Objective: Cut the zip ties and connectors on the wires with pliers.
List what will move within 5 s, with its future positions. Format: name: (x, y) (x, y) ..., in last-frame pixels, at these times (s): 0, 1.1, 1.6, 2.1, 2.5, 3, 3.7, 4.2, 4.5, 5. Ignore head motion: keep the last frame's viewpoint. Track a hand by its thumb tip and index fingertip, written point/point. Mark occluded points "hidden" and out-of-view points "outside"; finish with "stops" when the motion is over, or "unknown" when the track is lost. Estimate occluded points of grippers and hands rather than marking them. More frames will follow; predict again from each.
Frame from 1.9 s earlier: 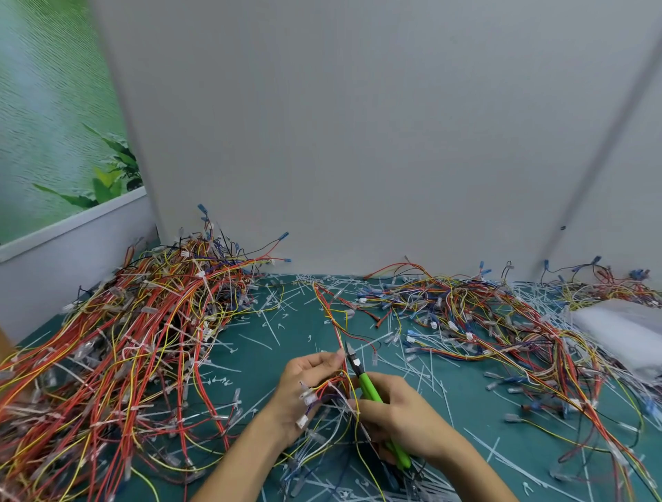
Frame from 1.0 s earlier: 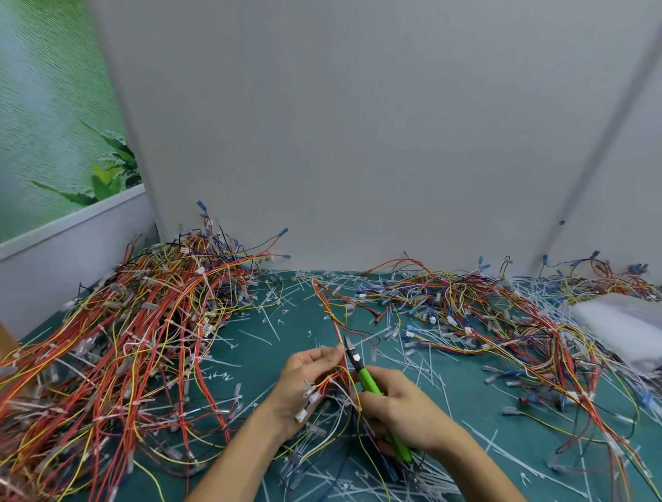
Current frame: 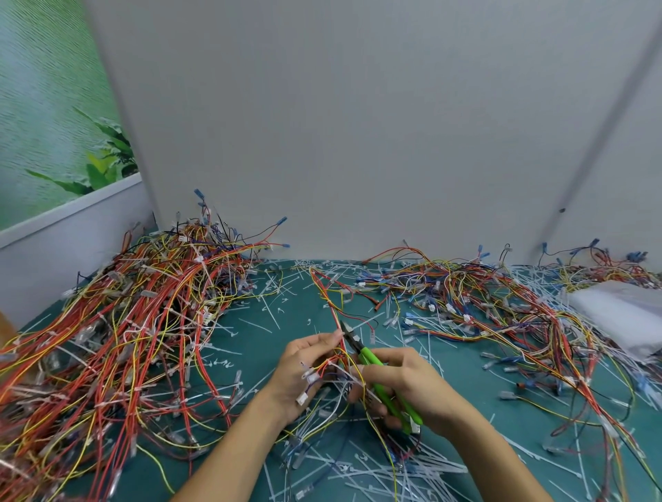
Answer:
green-handled cutting pliers: (375, 367) (373, 369) (371, 370) (372, 371) (372, 372) (372, 371) (420, 330) (460, 315) (434, 322) (399, 341)
multicolored wire harness: (334, 361) (335, 362) (335, 362) (334, 363) (335, 363) (336, 364) (322, 347) (329, 347) (337, 343) (342, 347)
left hand: (344, 335)/(348, 346) (344, 336)/(349, 350) (343, 335)/(349, 345) (345, 335)/(352, 346) (345, 335)/(350, 348) (346, 337)/(349, 350) (310, 316)/(316, 322) (321, 324)/(336, 338) (325, 323)/(339, 333) (330, 325)/(344, 332)
right hand: (351, 373)/(348, 375) (349, 377)/(350, 383) (349, 377)/(359, 387) (353, 377)/(356, 387) (351, 381)/(356, 390) (351, 379)/(356, 389) (421, 329)/(376, 319) (432, 311)/(438, 292) (399, 321)/(411, 301) (365, 348)/(375, 331)

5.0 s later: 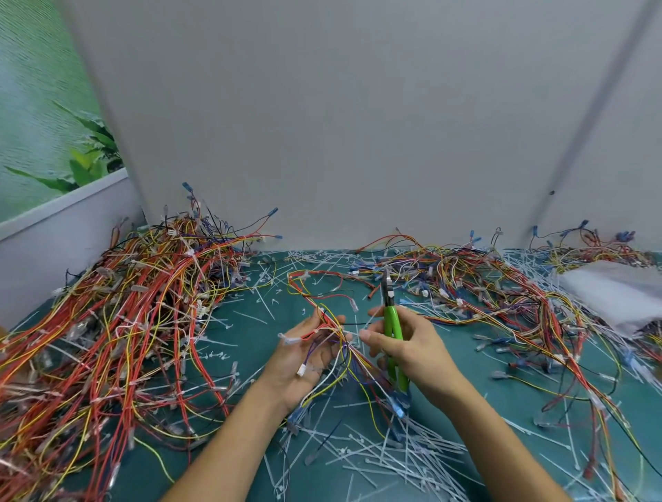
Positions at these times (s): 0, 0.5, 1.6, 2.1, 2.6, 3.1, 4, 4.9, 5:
green-handled cutting pliers: (392, 326) (399, 315) (374, 288) (369, 286) (366, 284) (353, 296) (360, 297) (367, 320) (364, 320)
multicolored wire harness: (336, 334) (336, 332) (326, 313) (327, 318) (328, 316) (326, 320) (322, 320) (313, 321) (312, 321)
left hand: (324, 313)/(338, 320) (320, 313)/(338, 309) (290, 298)/(324, 290) (315, 310)/(333, 297) (328, 314)/(340, 316) (329, 313)/(341, 314) (320, 306)/(321, 317) (305, 306)/(309, 305) (304, 305)/(308, 305)
right hand: (359, 335)/(368, 317) (370, 320)/(375, 302) (348, 310)/(348, 290) (348, 302)/(344, 284) (342, 299)/(343, 286) (332, 310)/(332, 298) (334, 312)/(339, 300) (356, 337)/(346, 311) (353, 338)/(343, 311)

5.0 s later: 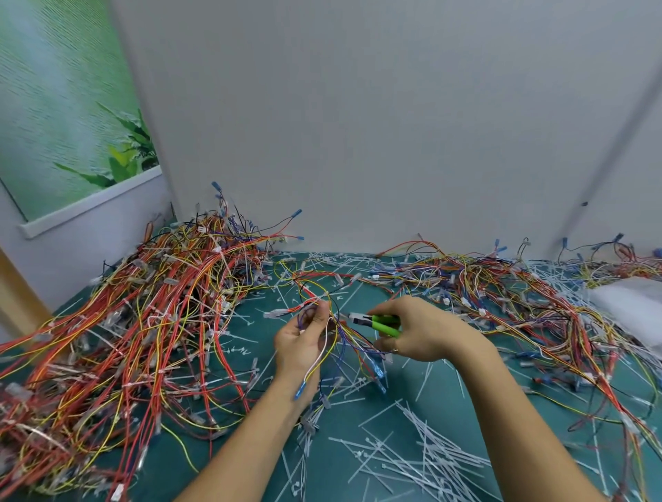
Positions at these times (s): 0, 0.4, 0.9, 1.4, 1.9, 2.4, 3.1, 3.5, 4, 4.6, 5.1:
green-handled cutting pliers: (385, 325) (378, 329) (371, 331) (364, 328) (370, 328) (397, 300) (377, 296) (380, 294) (381, 296) (393, 306) (376, 303)
multicolored wire harness: (333, 323) (333, 322) (334, 323) (332, 319) (334, 318) (334, 318) (339, 323) (341, 327) (341, 337) stops
left hand: (326, 306)/(330, 306) (327, 307)/(328, 306) (330, 308)/(330, 313) (328, 307)/(330, 312) (325, 307)/(329, 317) (326, 310)/(331, 315) (342, 312)/(320, 301) (336, 305)/(334, 303) (327, 311)/(332, 330) (329, 301)/(327, 305) (338, 305)/(342, 305)
right hand: (373, 342)/(364, 315) (363, 335)/(363, 337) (356, 333)/(373, 347) (345, 328)/(353, 348) (364, 333)/(361, 337) (378, 298)/(375, 307) (341, 299)/(352, 294) (360, 295)/(355, 290) (366, 296)/(358, 292) (383, 312)/(380, 315) (341, 303)/(350, 299)

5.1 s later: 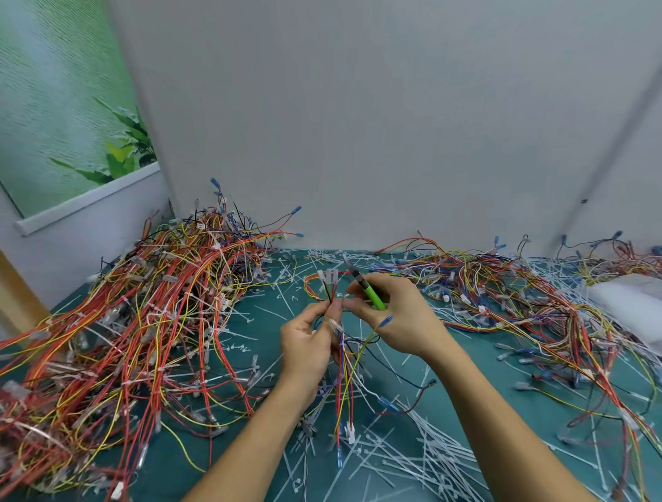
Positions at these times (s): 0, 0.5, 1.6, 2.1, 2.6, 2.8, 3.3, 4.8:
green-handled cutting pliers: (376, 300) (384, 296) (381, 314) (363, 319) (362, 323) (362, 324) (364, 322) (363, 338)
multicolored wire harness: (339, 333) (351, 337) (317, 336) (331, 337) (330, 339) (330, 338) (330, 337) (337, 338)
left hand: (339, 302)/(342, 302) (351, 312)/(352, 312) (318, 300)/(319, 298) (322, 303)/(323, 299) (322, 304)/(323, 298) (321, 305)/(322, 298) (321, 303)/(322, 299) (332, 305)/(329, 300)
right hand: (342, 300)/(350, 296) (364, 301)/(361, 293) (360, 316)/(367, 314) (341, 317)/(351, 318) (338, 322)/(349, 325) (338, 323)/(350, 329) (342, 325)/(351, 328) (346, 329)/(346, 337)

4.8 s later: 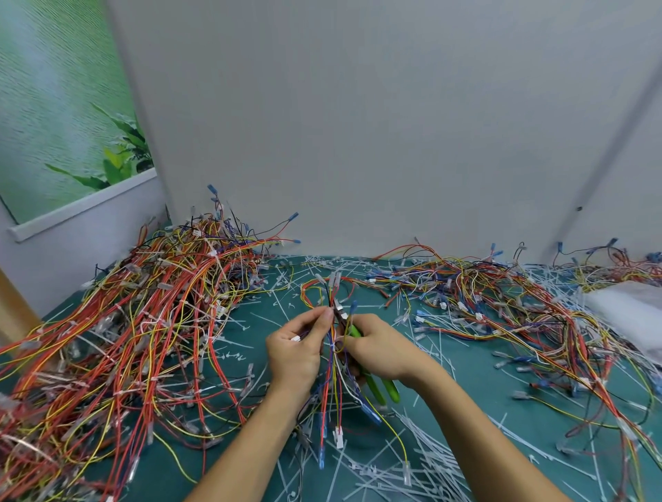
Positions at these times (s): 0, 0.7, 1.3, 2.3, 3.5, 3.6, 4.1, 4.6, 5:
green-handled cutting pliers: (360, 347) (360, 348) (359, 346) (359, 347) (366, 352) (366, 351) (362, 354) (361, 352) (370, 335)
right hand: (342, 337)/(343, 345) (343, 339)/(344, 350) (338, 336)/(344, 349) (339, 338)/(340, 347) (349, 346)/(342, 347) (349, 345)/(342, 349) (340, 344)/(339, 352) (340, 343)/(334, 352) (344, 319)/(342, 328)

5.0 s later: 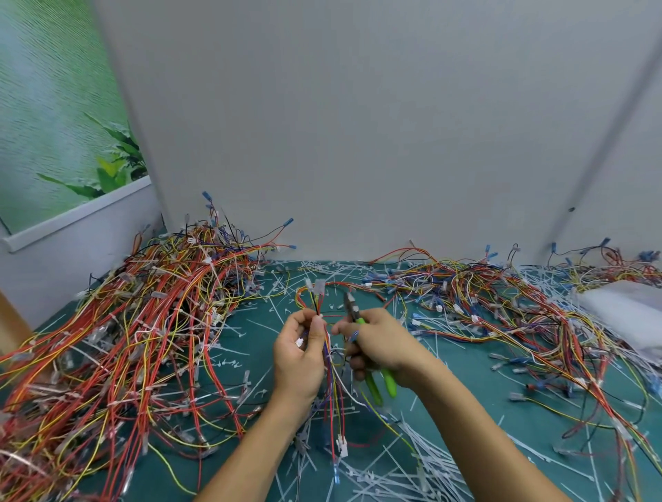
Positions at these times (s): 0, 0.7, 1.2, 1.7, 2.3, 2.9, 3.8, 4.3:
green-handled cutting pliers: (365, 340) (397, 302) (398, 298) (383, 312) (383, 315) (375, 326) (406, 317) (399, 303)
multicolored wire harness: (328, 350) (340, 334) (341, 325) (343, 341) (334, 339) (336, 341) (333, 347) (317, 342)
left hand: (316, 319)/(317, 316) (324, 314)/(331, 315) (319, 308)/(341, 311) (352, 331)/(360, 328) (340, 327)/(341, 325) (346, 330)/(358, 334) (344, 329)/(348, 332) (325, 322)/(328, 324)
right hand: (339, 324)/(338, 333) (378, 275)/(367, 283) (378, 270)/(373, 280) (361, 285)/(357, 296) (346, 320)/(361, 318) (346, 326)/(357, 337) (370, 310)/(383, 324) (379, 284)/(387, 293)

